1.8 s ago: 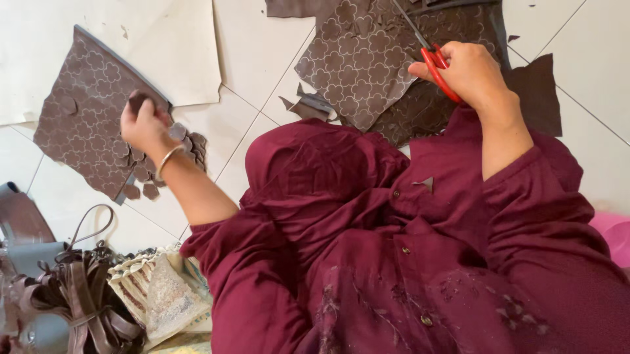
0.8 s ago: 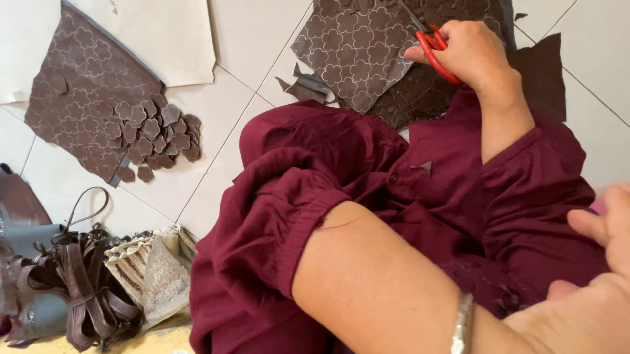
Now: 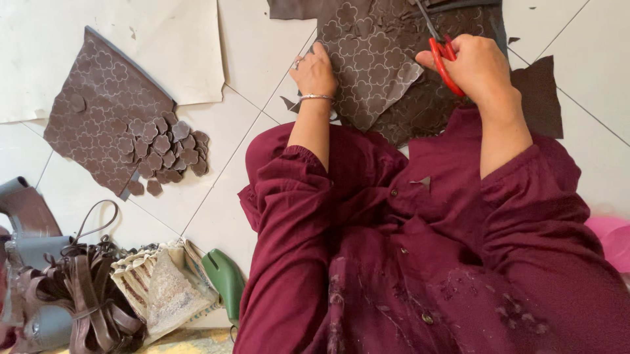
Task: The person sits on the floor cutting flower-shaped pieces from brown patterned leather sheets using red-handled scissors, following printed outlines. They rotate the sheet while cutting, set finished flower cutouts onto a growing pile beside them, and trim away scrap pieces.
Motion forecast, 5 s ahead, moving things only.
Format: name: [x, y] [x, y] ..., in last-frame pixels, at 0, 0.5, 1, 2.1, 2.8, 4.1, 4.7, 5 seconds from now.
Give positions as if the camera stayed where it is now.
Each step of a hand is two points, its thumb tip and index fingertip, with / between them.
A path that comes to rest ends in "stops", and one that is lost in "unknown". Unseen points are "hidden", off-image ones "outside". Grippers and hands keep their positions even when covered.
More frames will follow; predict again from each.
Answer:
red-handled scissors: [438, 46] [434, 44] [451, 25] [482, 14] [501, 10] [383, 81] [381, 72] [378, 73]
brown flower-patterned leather sheet: [366, 61] [362, 48] [332, 18] [381, 18] [394, 26] [314, 13] [322, 15] [321, 17]
left hand: [327, 66]/[316, 37] [321, 39]/[323, 32] [316, 42]/[310, 30] [303, 32]/[333, 39] [335, 60]/[340, 35] [324, 32]/[304, 1] [336, 36]/[318, 4] [336, 36]/[320, 7]
right hand: [419, 60]/[452, 57] [416, 58]/[451, 59] [431, 23]/[440, 29] [455, 12]/outside [474, 1]/outside [367, 86]/[382, 95] [367, 79]/[383, 93] [364, 80]/[377, 92]

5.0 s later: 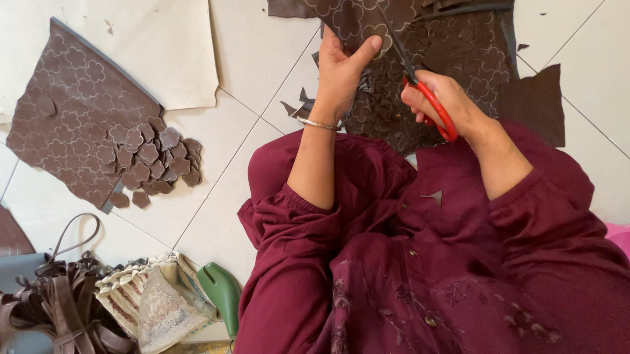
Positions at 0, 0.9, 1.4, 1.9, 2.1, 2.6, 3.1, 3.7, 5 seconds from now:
brown flower-patterned leather sheet: [366, 20] [366, 20] [368, 23] [374, 24] [378, 25] [387, 30] [392, 33] [400, 37] [410, 37]
left hand: [377, 40]/[361, 7] [376, 39]/[359, 6] [376, 40]/[360, 9] [373, 44]/[358, 16] [372, 49]/[360, 16] [376, 58]/[366, 20] [378, 59]/[367, 22] [383, 65]/[373, 29] [396, 71]/[384, 32]
right hand: [403, 89]/[409, 100] [403, 84]/[414, 103] [404, 86]/[417, 103] [411, 88]/[424, 105] [414, 90]/[425, 106] [413, 94]/[424, 111] [414, 94]/[420, 113] [423, 96]/[416, 116] [416, 93]/[414, 113]

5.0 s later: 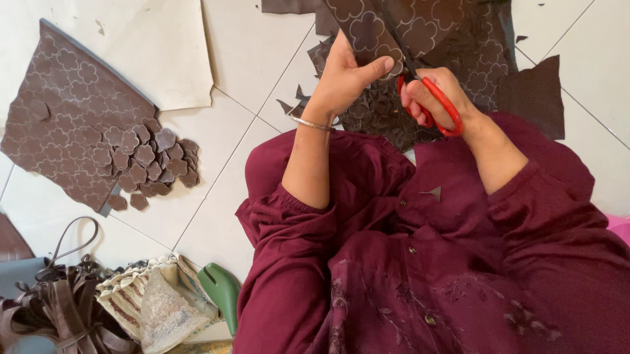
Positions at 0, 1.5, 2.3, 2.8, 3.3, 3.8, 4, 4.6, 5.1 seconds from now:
red-handled scissors: [414, 78] [419, 88] [420, 86] [419, 84] [416, 89] [418, 87] [417, 87] [425, 85] [425, 86]
brown flower-patterned leather sheet: [404, 26] [403, 32] [407, 38] [414, 40] [395, 33] [400, 36] [403, 37] [404, 38] [411, 42]
left hand: [390, 61]/[377, 21] [369, 50]/[366, 25] [375, 55]/[369, 22] [380, 61]/[379, 31] [363, 37]/[356, 19] [369, 41]/[366, 26] [370, 42]/[368, 27] [366, 42]/[365, 26] [369, 50]/[365, 29]
right hand: [411, 83]/[409, 104] [405, 95]/[412, 111] [406, 96]/[415, 113] [408, 95]/[411, 102] [401, 99]/[412, 111] [404, 99]/[420, 118] [402, 99]/[416, 113] [412, 99]/[436, 114] [413, 102]/[432, 110]

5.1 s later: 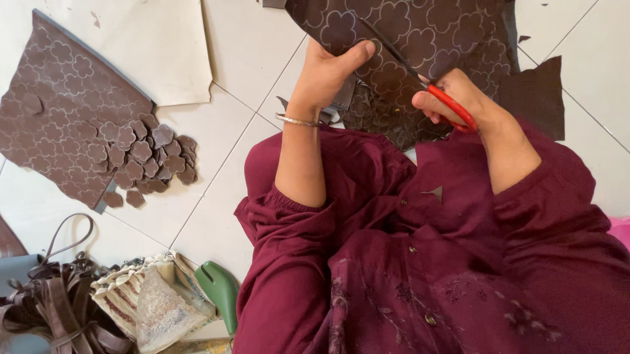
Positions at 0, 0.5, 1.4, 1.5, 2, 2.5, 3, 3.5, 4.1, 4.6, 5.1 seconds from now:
red-handled scissors: [425, 85] [426, 87] [427, 96] [427, 97] [427, 100] [428, 101] [427, 103] [424, 94] [431, 96] [423, 95] [424, 95]
brown flower-patterned leather sheet: [411, 39] [416, 45] [428, 43] [429, 43] [430, 44] [435, 46] [441, 49] [419, 49] [427, 55] stops
left hand: [369, 47]/[366, 25] [371, 53]/[369, 32] [373, 64]/[375, 42] [374, 65]/[375, 43] [377, 67]/[378, 48] [381, 73]/[380, 58] [383, 80]/[382, 68] [378, 50]/[370, 17] [380, 61]/[378, 28] [383, 64]/[381, 28] [384, 67]/[384, 32]
right hand: [413, 100]/[431, 109] [419, 103]/[431, 110] [423, 105]/[432, 125] [423, 106]/[429, 122] [421, 111]/[430, 125] [420, 113]/[433, 131] [420, 115]/[429, 129] [411, 107]/[406, 97] [424, 109]/[432, 122] [416, 107]/[421, 117] [416, 108]/[422, 116]

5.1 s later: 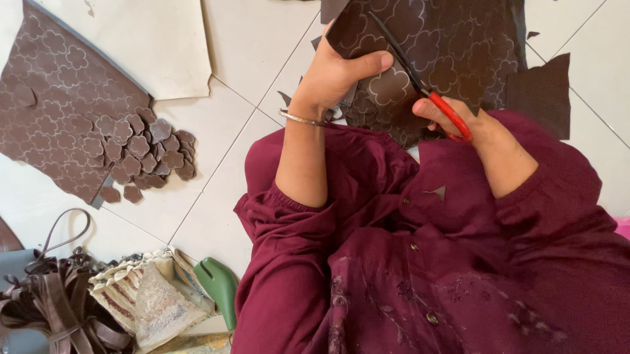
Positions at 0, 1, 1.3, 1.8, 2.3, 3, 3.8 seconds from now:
brown flower-patterned leather sheet: [435, 51] [437, 44] [437, 43] [440, 46] [443, 48] [444, 51] [450, 49]
left hand: [387, 62]/[388, 25] [373, 39]/outside [376, 41]/outside [385, 50]/outside [388, 57]/outside [390, 62]/outside [399, 64]/outside
right hand: [419, 105]/[425, 113] [409, 103]/[405, 93] [415, 105]/[413, 79] [415, 107]/[405, 83] stops

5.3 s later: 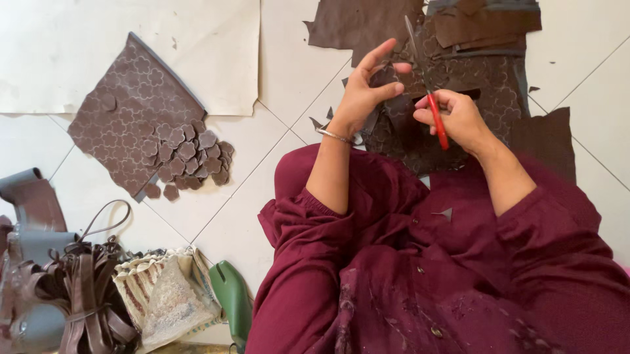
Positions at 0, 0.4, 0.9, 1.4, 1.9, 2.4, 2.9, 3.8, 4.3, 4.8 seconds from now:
red-handled scissors: [430, 95] [452, 87] [470, 80] [510, 69] [507, 74] [474, 81] [447, 98] [432, 110] [436, 114] [438, 113]
flower-patterned leather strip: [394, 84] [424, 81] [433, 86] [444, 84] [442, 81] [422, 75] [398, 59] [394, 79] stops
left hand: [401, 90]/[395, 41] [409, 88]/[411, 66] [412, 115]/[425, 93] [402, 112]/[415, 99] [394, 101]/[406, 85] [414, 88]/[414, 88] [392, 64]/[392, 66] [404, 81]/[401, 84] [404, 84]/[399, 87] [403, 85]/[397, 88]
right hand: [418, 114]/[421, 111] [434, 102]/[437, 108] [448, 88]/[450, 98] [492, 65]/[489, 73] [480, 74]/[478, 84] [453, 85]/[453, 92] [438, 111]/[428, 106] [432, 125]/[421, 127] [437, 130]/[430, 133] [439, 132]/[438, 136]

